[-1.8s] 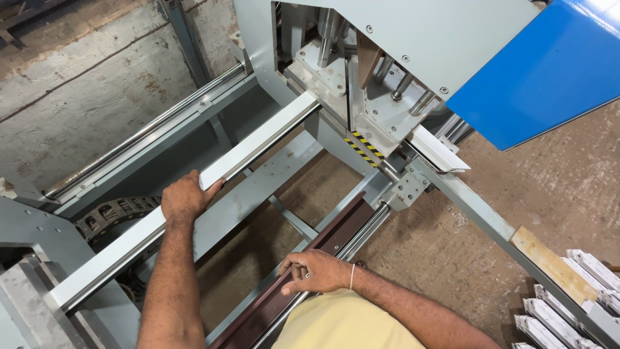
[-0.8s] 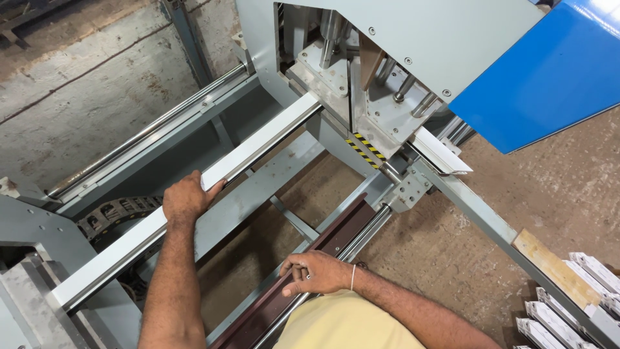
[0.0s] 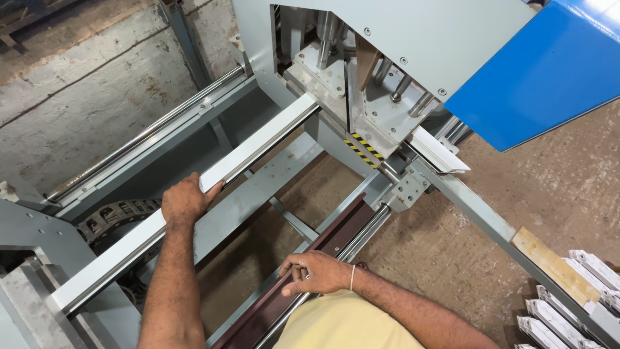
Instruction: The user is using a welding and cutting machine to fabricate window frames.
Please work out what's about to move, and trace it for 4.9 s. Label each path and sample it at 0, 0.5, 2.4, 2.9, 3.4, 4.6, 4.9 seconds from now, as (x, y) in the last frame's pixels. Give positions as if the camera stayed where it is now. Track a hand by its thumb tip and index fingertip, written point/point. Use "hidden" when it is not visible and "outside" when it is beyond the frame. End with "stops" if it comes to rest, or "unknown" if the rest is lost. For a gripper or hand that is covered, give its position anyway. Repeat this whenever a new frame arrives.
long white mitred PVC profile: (303, 276) (304, 277) (323, 282) (323, 282) (323, 282) (323, 282) hidden

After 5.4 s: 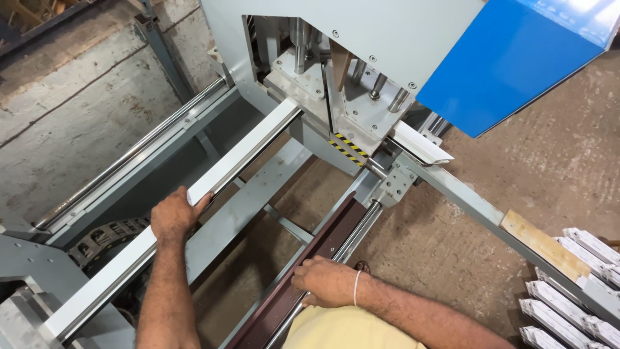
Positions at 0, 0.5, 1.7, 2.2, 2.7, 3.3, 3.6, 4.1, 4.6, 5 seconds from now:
long white mitred PVC profile: hidden hidden (297, 302) (296, 297) (296, 292) stops
right hand: (306, 309)/(299, 289) (305, 312)/(301, 291) (284, 311)/(283, 300) (282, 320)/(291, 301) (284, 313)/(291, 297) stops

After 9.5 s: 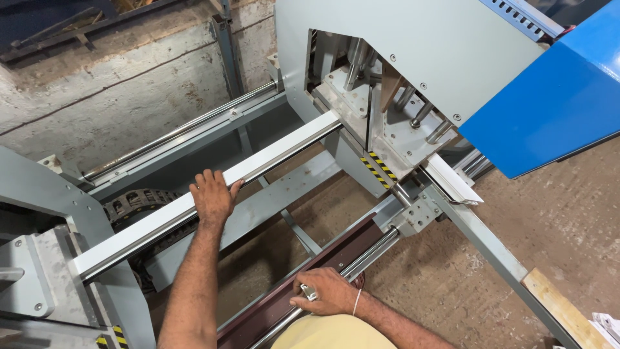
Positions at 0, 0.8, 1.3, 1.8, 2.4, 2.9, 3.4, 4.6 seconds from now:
white U-shaped welded window frame: (215, 188) (215, 188) (215, 188) (215, 188) (215, 188) (215, 189) (212, 194) (304, 323)
long white mitred PVC profile: (309, 292) (309, 292) (309, 291) (309, 291) (308, 291) (310, 292) (315, 290) outside
left hand: (242, 183)/(218, 181) (242, 182)/(218, 180) (241, 182)/(218, 179) (243, 182)/(219, 178) (242, 181)/(218, 177) (240, 197)/(220, 179) (235, 198)/(219, 181) (310, 335)/(298, 318)
right hand: (293, 304)/(301, 292) (293, 304)/(301, 292) (293, 304)/(300, 291) (294, 303)/(301, 292) (293, 303)/(301, 291) (294, 302)/(302, 291) (303, 293)/(307, 287) outside

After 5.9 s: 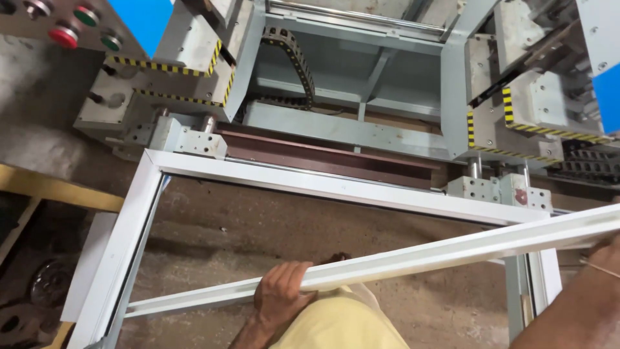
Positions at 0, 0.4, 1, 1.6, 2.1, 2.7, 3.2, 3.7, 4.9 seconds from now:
long white mitred PVC profile: (387, 265) (391, 243) (392, 161) (369, 82) (367, 34) (379, 45) (374, 57) (372, 48) (364, 50)
left hand: (321, 291)/(307, 264) (363, 270)/(350, 227) (366, 167)/(351, 149) (363, 92)/(357, 78) (353, 43)/(345, 24) (347, 51)/(343, 34) (350, 63)/(342, 45) (357, 54)/(351, 33) unknown

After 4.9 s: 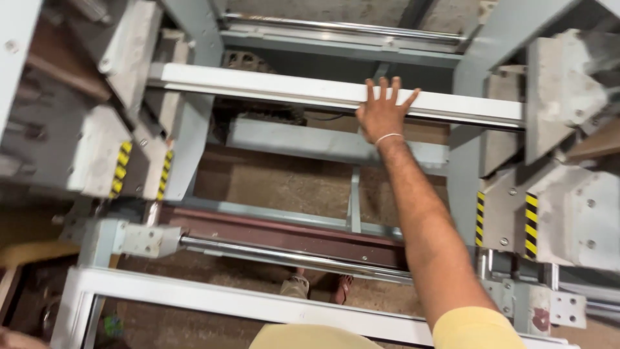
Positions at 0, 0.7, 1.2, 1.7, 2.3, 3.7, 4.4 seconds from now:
long white mitred PVC profile: (339, 96) (349, 95) (341, 93) (344, 92) (358, 98) (343, 95) (435, 113)
right hand: (364, 108)/(372, 82) (367, 105)/(374, 80) (373, 109)/(382, 81) (373, 107)/(383, 78) (377, 111)/(384, 85) (379, 108)/(373, 81) outside

